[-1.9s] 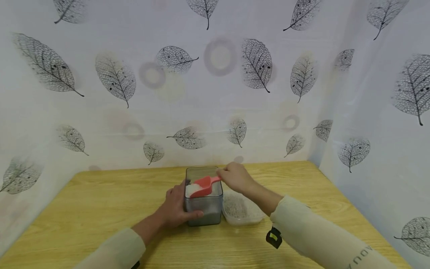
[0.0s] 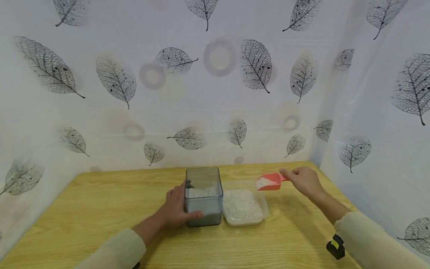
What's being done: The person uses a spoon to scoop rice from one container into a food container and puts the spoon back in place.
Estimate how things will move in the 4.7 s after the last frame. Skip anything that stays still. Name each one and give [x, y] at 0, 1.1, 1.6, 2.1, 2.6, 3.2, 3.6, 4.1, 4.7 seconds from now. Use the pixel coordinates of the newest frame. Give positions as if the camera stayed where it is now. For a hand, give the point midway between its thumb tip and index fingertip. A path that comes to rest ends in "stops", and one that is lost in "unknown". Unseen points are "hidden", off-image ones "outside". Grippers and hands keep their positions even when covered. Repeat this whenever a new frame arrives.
red plastic scoop: [271, 181] [275, 194] [256, 177] [207, 179] [200, 187] [200, 190] [202, 187] [206, 180] [229, 165]
right hand: [289, 176] [291, 184] [274, 174] [217, 171] [205, 181] [210, 181] [219, 178] [226, 174] [249, 163]

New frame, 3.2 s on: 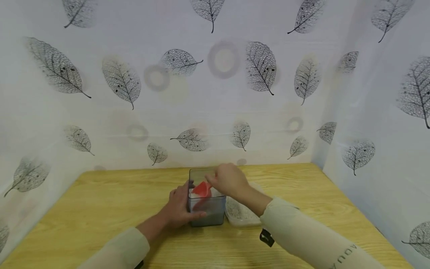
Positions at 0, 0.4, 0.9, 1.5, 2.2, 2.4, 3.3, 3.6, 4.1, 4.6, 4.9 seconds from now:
red plastic scoop: [203, 191] [205, 187] [209, 181] [232, 166] [249, 180] [247, 185] [253, 196] [253, 178] [213, 181] [213, 197] [213, 197]
right hand: [213, 181] [222, 179] [229, 175] [252, 165] [268, 176] [265, 181] [267, 186] [268, 171] [221, 172] [210, 188] [213, 186]

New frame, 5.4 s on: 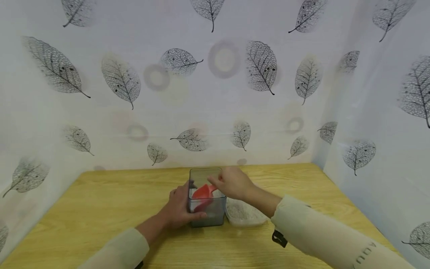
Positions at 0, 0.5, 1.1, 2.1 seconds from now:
red plastic scoop: [204, 194] [205, 190] [209, 185] [260, 185]
right hand: [216, 185] [223, 183] [231, 182] [280, 181]

